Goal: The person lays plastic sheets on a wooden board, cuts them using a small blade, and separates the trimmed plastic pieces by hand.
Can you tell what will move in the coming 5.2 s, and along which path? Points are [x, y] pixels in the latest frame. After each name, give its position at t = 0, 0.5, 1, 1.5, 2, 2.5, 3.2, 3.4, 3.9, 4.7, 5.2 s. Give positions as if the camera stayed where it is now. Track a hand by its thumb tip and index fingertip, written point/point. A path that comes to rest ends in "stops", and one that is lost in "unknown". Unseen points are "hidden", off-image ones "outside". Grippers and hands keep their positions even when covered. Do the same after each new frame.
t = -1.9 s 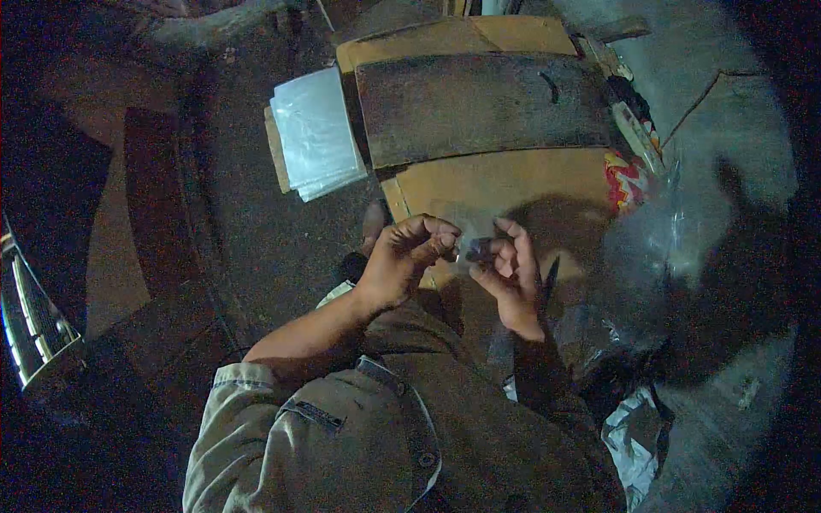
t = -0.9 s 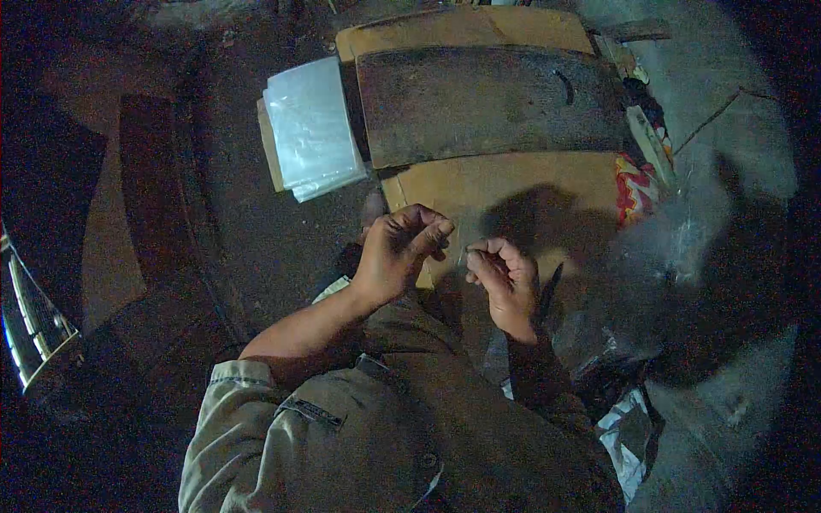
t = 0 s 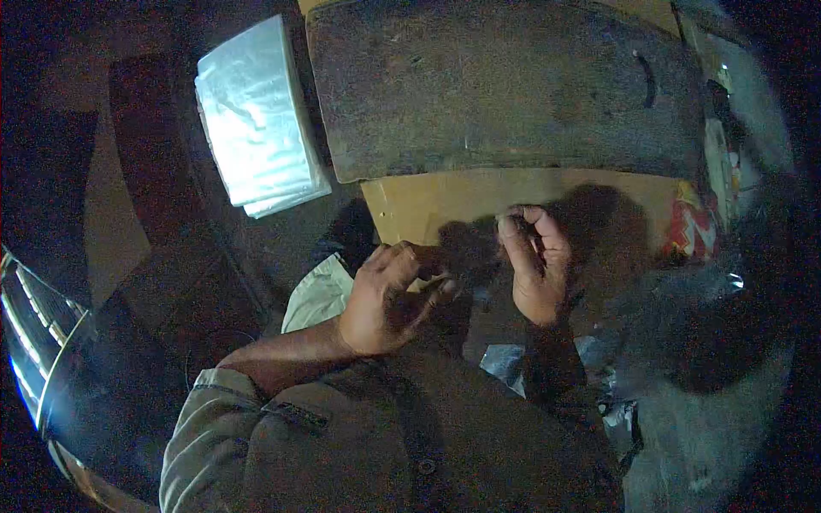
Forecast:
small curved blade: [648, 80] [648, 80] [648, 80] [648, 80] [653, 82] [544, 143] [490, 149] [517, 140] [643, 120] stops
small clear plastic piece: [475, 231] [472, 195] hidden hidden hidden hidden hidden hidden hidden hidden hidden
large clear plastic sheet: hidden hidden hidden hidden hidden hidden [464, 136] [464, 136] [464, 136] [450, 142] [386, 335]
left hand: [432, 278]/[439, 256] [476, 287]/[474, 220] [496, 262]/[479, 176] [492, 255]/[474, 173] stops
right hand: [504, 223]/[503, 215] [498, 208]/[500, 191] [520, 194]/[529, 165] [559, 170]/[579, 141] [642, 79]/[659, 86] [547, 152]/[558, 137] [504, 163]/[508, 150] [531, 157]/[540, 143] [645, 140]/[667, 139] [464, 235]/[462, 238] [424, 434]/[432, 409]

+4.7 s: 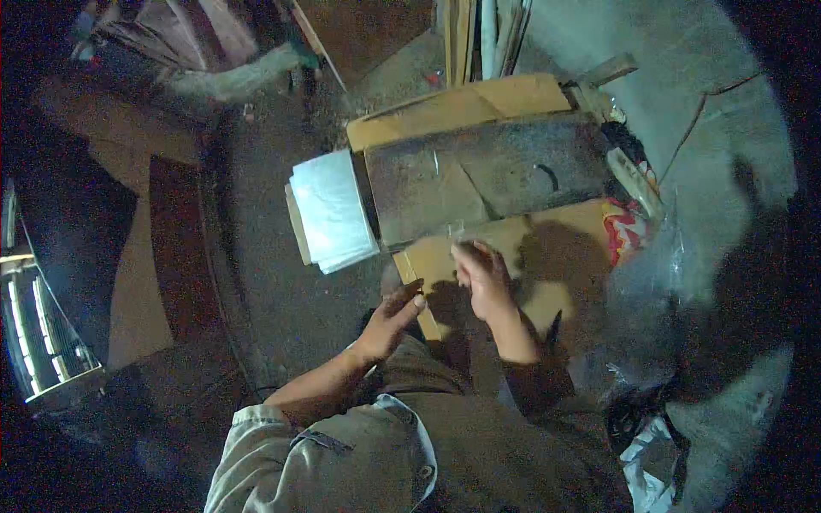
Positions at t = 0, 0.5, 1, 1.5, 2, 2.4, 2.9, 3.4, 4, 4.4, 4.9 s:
large clear plastic sheet: [444, 212] [429, 293] [393, 353] [445, 161] [439, 186] [441, 199] [444, 202] stops
left hand: [420, 298]/[423, 284] [374, 338]/[379, 334] [288, 333]/[294, 301] [361, 257]/[346, 219] [421, 252]/[405, 204] [422, 257]/[412, 210] [424, 256]/[411, 207] [425, 277]/[414, 225] [425, 278]/[410, 226] [427, 354]/[435, 317] [425, 362]/[431, 328]
right hand: [459, 245]/[459, 253] [465, 373]/[465, 355] [463, 349]/[463, 335] [471, 172]/[471, 179] [476, 186]/[486, 157] [452, 184]/[456, 153] unknown

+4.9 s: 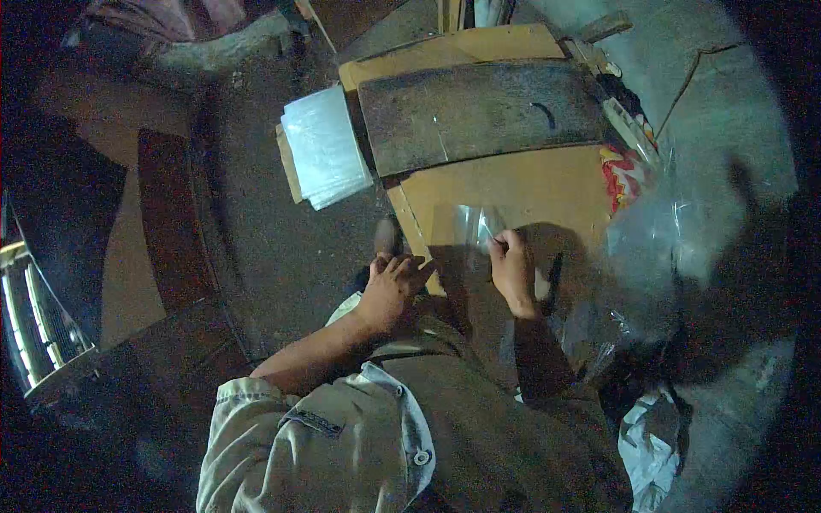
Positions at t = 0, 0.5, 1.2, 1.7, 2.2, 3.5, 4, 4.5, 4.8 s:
small clear plastic piece: [478, 226] [475, 246] [475, 259] [471, 252] [468, 255] [461, 220] [456, 220] [453, 200] [444, 162]
left hand: [424, 302]/[429, 263] [463, 258]/[464, 248] [462, 257]/[457, 257] [460, 254]/[460, 261] [459, 250]/[460, 253] [435, 212]/[432, 220] [435, 223]/[435, 223] [439, 193]/[440, 191] [430, 203]/[420, 190]
right hand: [490, 241]/[498, 241] [489, 269]/[498, 255] [491, 267]/[491, 265] [485, 266]/[485, 259] [477, 267]/[476, 264] [486, 216]/[480, 216] [485, 221]/[502, 199] [467, 208]/[469, 201] [464, 180]/[464, 181]

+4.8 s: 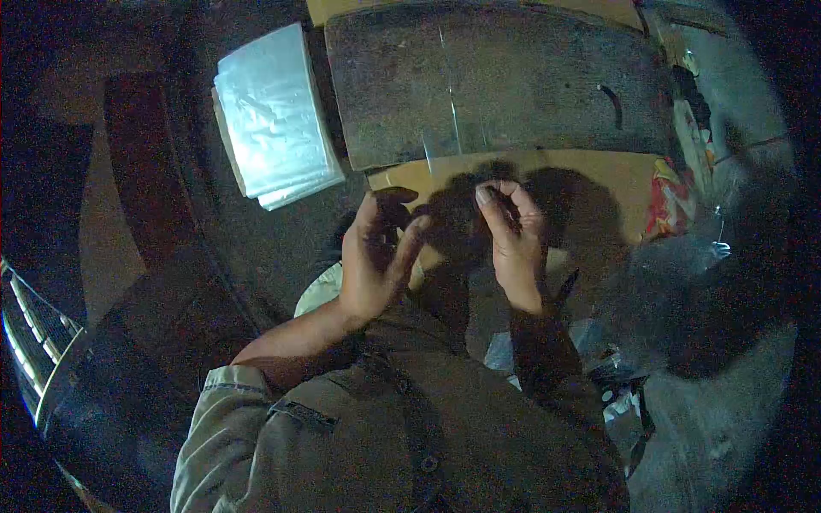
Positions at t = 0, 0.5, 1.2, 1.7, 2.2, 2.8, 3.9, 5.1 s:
small curved blade: [614, 104] [614, 104] [614, 104] [614, 104] [620, 106] [485, 148] [600, 111] [600, 111]
small clear plastic piece: [455, 156] [471, 184] hidden hidden hidden hidden hidden hidden
large clear plastic sheet: [454, 115] [454, 115] [454, 115] [454, 115] [454, 115] [454, 115] [454, 115] [399, 274]
left hand: [424, 227]/[413, 202] [481, 247]/[468, 175] [491, 239]/[470, 164] [490, 237]/[469, 162] [488, 236]/[469, 164] [488, 240]/[472, 166] [477, 246]/[469, 187] [353, 364]/[418, 340]
right hand: [481, 193]/[481, 191] [488, 213]/[504, 190] [486, 206]/[487, 196] [589, 146]/[607, 139] [619, 108]/[632, 113] [504, 154]/[506, 146] [586, 144]/[603, 138] [477, 335]/[452, 332]

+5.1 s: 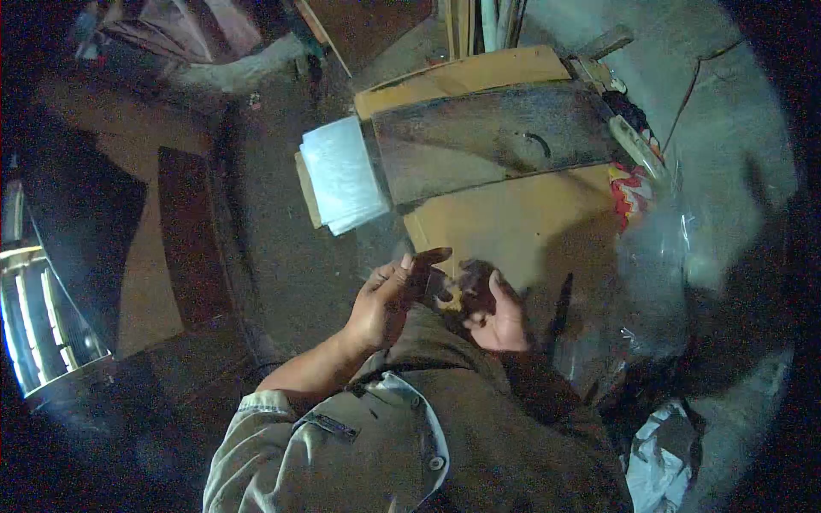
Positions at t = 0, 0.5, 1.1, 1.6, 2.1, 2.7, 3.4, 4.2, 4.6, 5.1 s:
large clear plastic sheet: [430, 237] [386, 315] [353, 311] [525, 376] [665, 248] [657, 268] [667, 276] stops
folded clear plastic sheet: hidden hidden hidden hidden hidden hidden [607, 357] [599, 351] [566, 356] [490, 370]
long dark knife: [563, 303] [563, 303] [563, 303] [563, 303] [563, 303] [563, 303] [561, 312] [536, 351] stops
left hand: [408, 254]/[445, 258] [356, 351]/[387, 350] [340, 362]/[347, 369] [397, 434]/[413, 401] [419, 376]/[427, 355] [432, 342]/[434, 327] [430, 351]/[435, 337] [433, 372]/[441, 350] [474, 377]/[489, 346] [477, 360]/[468, 362]
right hand: [485, 274]/[469, 280] [475, 338]/[470, 336] [396, 375]/[401, 362] [549, 404]/[547, 391] [679, 327]/[674, 317] [689, 338]/[689, 340] [572, 366]/[584, 355] [625, 382]/[624, 376] [596, 398]/[590, 390] [519, 384]/[518, 370]

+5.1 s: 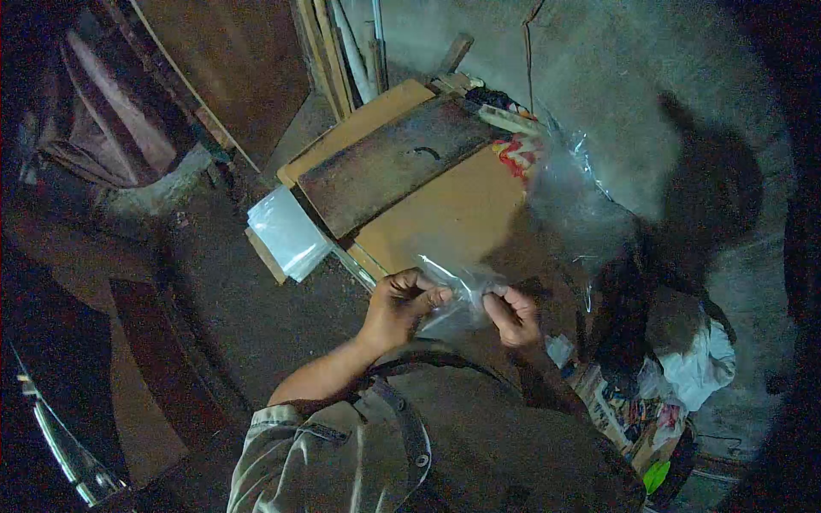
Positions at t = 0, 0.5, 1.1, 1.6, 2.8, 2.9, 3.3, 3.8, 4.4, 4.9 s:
folded clear plastic sheet: [458, 295] [380, 274] [392, 291] [368, 326] [268, 313] [270, 314] [243, 326] [237, 311] [261, 279] [305, 269]
left hand: [443, 290]/[439, 298] [352, 251]/[355, 254] [380, 299]/[380, 285] [338, 315]/[352, 322] [273, 335]/[279, 333] [271, 339]/[277, 338] [199, 313]/[213, 319] [208, 298]/[221, 304] [198, 262]/[216, 266] [268, 288]/[287, 290]
right hand: [489, 300]/[483, 293] [573, 272]/[570, 272] [471, 294]/[484, 262] [409, 315]/[407, 312] [310, 356]/[287, 323] [310, 348]/[293, 325] [331, 315]/[319, 314] [301, 291]/[296, 270] [329, 301]/[329, 275] [363, 245]/[360, 242]

